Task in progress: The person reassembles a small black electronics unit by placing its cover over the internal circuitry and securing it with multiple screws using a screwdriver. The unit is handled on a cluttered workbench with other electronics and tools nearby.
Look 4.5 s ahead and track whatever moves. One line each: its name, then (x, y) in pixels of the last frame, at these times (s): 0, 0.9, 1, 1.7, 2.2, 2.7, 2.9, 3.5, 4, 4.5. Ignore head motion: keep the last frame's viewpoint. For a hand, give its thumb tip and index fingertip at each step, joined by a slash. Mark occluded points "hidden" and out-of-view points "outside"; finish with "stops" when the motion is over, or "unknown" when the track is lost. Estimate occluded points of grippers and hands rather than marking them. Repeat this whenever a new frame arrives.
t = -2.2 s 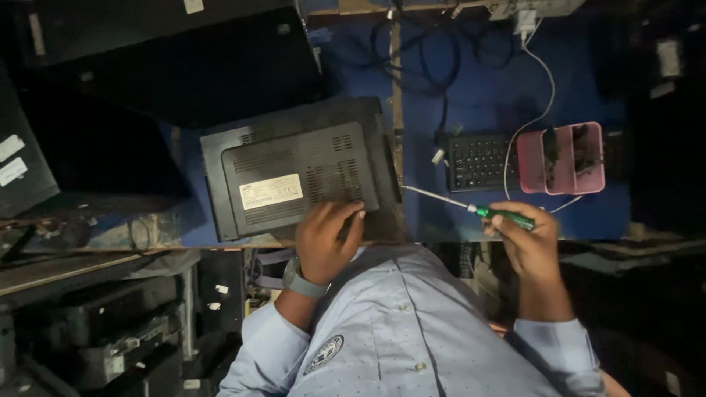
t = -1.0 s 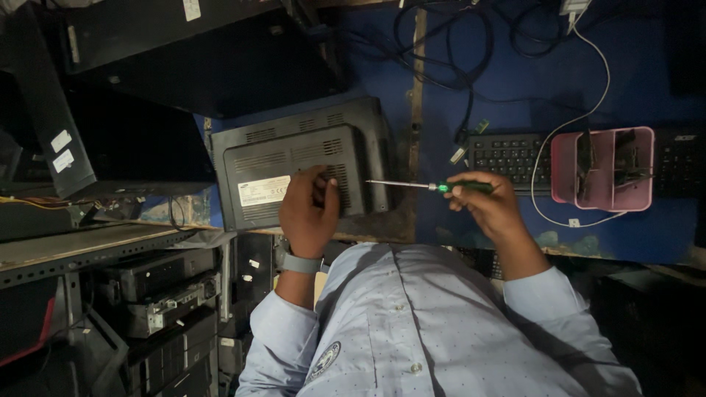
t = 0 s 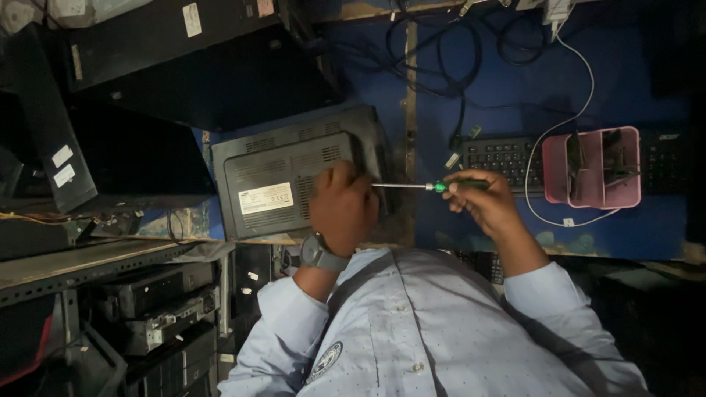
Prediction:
green-handled screwdriver: (429, 186) (428, 184) (428, 182) (430, 183) (432, 181) (439, 168) (457, 179) (451, 209) (419, 224) (415, 232)
small silver screw: hidden hidden hidden hidden hidden (370, 196) (377, 199) (366, 199) (358, 199) (355, 205)
left hand: (371, 191)/(371, 182) (371, 197)/(368, 186) (371, 195)/(370, 184) (375, 200)/(368, 186) (363, 209)/(356, 185) (365, 208)/(363, 188) (372, 207)/(377, 190) (380, 197)/(385, 187) (347, 196)/(357, 194) (349, 201)/(357, 201)
right hand: (454, 188)/(449, 179) (451, 175)/(448, 175) (452, 170)/(449, 174) (446, 190)/(444, 173) (441, 192)/(444, 176) (449, 182)/(459, 186) (452, 190)/(458, 199) (447, 220)/(451, 223) (419, 237)/(427, 223) (418, 245)/(418, 237)

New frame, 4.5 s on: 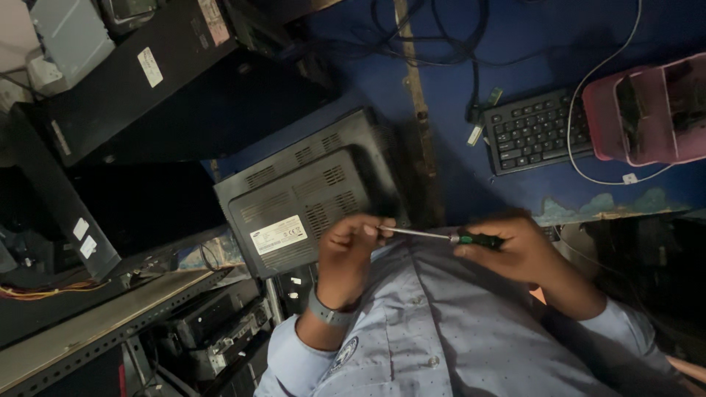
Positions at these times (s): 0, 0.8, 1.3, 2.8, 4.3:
green-handled screwdriver: (453, 238) (442, 267) (453, 249) (455, 209) (468, 179)
small silver screw: (382, 227) hidden hidden (384, 213) (397, 174)
left hand: (373, 225)/(382, 222) (377, 259)/(372, 264) (373, 245)/(366, 222) (344, 216)/(336, 203) (366, 239)/(359, 221)
right hand: (461, 253)/(458, 243) (450, 277)/(442, 266) (460, 262)/(453, 250) (464, 221)/(463, 209) (474, 194)/(480, 187)

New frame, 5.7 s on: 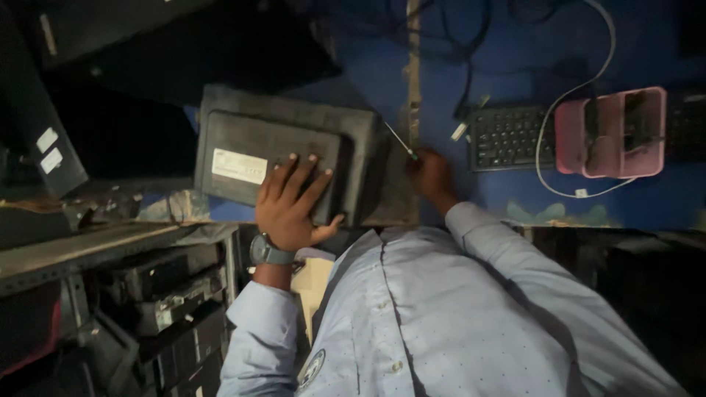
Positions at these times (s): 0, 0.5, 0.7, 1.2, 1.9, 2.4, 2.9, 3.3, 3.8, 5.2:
green-handled screwdriver: (410, 152) (437, 151) (445, 160) (459, 184) (451, 236) (449, 234) (447, 236) (446, 245) (429, 224) (410, 204)
small silver screw: hidden hidden hidden hidden (387, 207) (388, 210) (387, 217) (385, 225) (368, 192) (351, 184)
left hand: (340, 210)/(328, 171) (384, 248)/(389, 233) (402, 219)/(409, 201) (420, 213)/(424, 206) (376, 209)/(379, 205) (378, 214)/(380, 208) (375, 220)/(381, 216) (378, 227)/(382, 225) (367, 203)/(374, 193) (376, 211)/(375, 183)
right hand: (410, 160)/(414, 160) (429, 161)/(428, 158) (427, 180)/(427, 173) (434, 208)/(434, 201) (452, 249)/(446, 228) (451, 249)/(446, 229) (457, 245)/(441, 236) (454, 248)/(449, 253) (431, 233)/(434, 235) (412, 200)/(414, 216)

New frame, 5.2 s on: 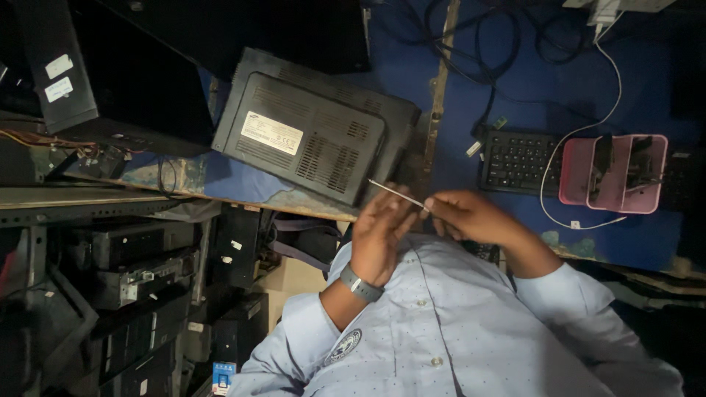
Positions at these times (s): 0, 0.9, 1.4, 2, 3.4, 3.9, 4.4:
green-handled screwdriver: (426, 207) (427, 212) (431, 208) (456, 199) (459, 223) stops
small silver screw: (372, 181) (371, 183) (375, 181) hidden (400, 188) (394, 197) (396, 197)
left hand: (396, 208)/(395, 184) (410, 204)/(414, 196) (414, 205)/(414, 198) (388, 186)/(384, 180) (392, 191)/(399, 183) (388, 195)/(392, 188) (388, 198)/(393, 194)
right hand: (429, 204)/(426, 220) (437, 214)/(437, 208) (450, 220)/(447, 213) (468, 211)/(463, 214) (470, 236)/(467, 230) (468, 238)/(462, 238) (470, 235)/(464, 236)

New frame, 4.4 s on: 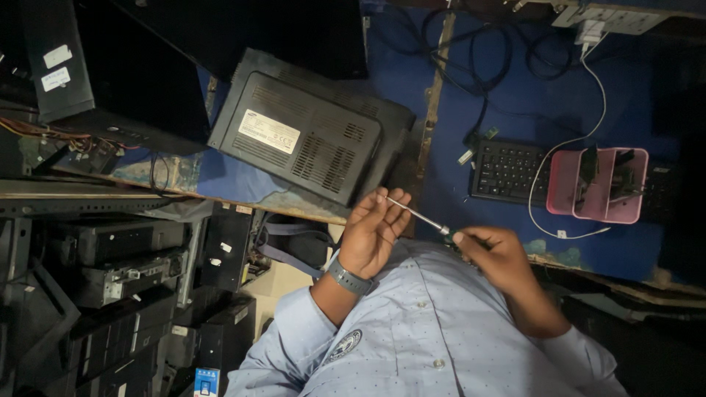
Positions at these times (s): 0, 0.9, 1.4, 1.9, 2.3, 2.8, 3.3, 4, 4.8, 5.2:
green-handled screwdriver: (445, 229) (433, 226) (423, 222) (422, 220) stops
small silver screw: (388, 198) (374, 192) (365, 190) (366, 193) (365, 193) (362, 194) (367, 191) stops
left hand: (381, 200)/(386, 195) (373, 197)/(384, 188) (364, 197)/(373, 187) (363, 198)/(374, 187) (363, 198)/(373, 188) (369, 199)/(372, 189) (372, 197)/(378, 188) (371, 193)/(378, 183) (373, 194)/(379, 184) (378, 196)/(383, 188)
right hand: (458, 239)/(452, 240) (450, 228)/(440, 239) (436, 226)/(435, 240) (436, 224)/(432, 237) (434, 220)/(430, 236) (431, 227)/(438, 219) (437, 216)/(434, 223) (436, 227)/(440, 221) (429, 227)/(433, 216) (431, 218)/(428, 221)

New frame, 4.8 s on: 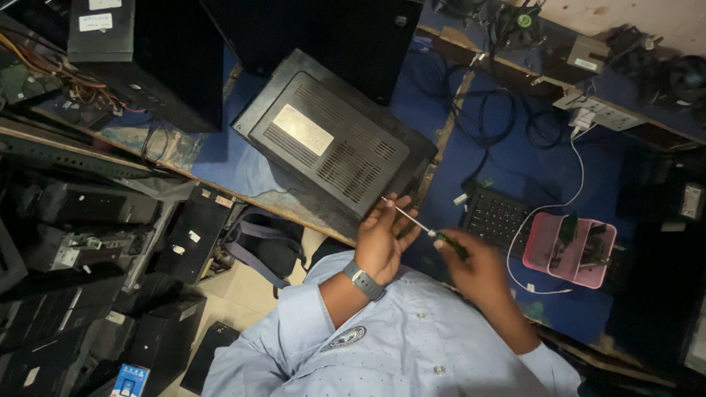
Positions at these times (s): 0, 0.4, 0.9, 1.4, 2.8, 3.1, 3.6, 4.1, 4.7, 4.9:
left hand: (390, 205)/(396, 197) (394, 208)/(398, 202) (397, 209)/(401, 202) (316, 167)/(303, 151) (312, 124)/(277, 100) stops
right hand: (438, 245)/(441, 236) (440, 238)/(434, 241) (435, 240)/(432, 245) (435, 247)/(444, 238) (425, 247)/(430, 249) (430, 246)/(446, 240) (438, 243)/(445, 243) (431, 232)/(426, 256) (428, 239)/(425, 257) (425, 247)/(427, 247)

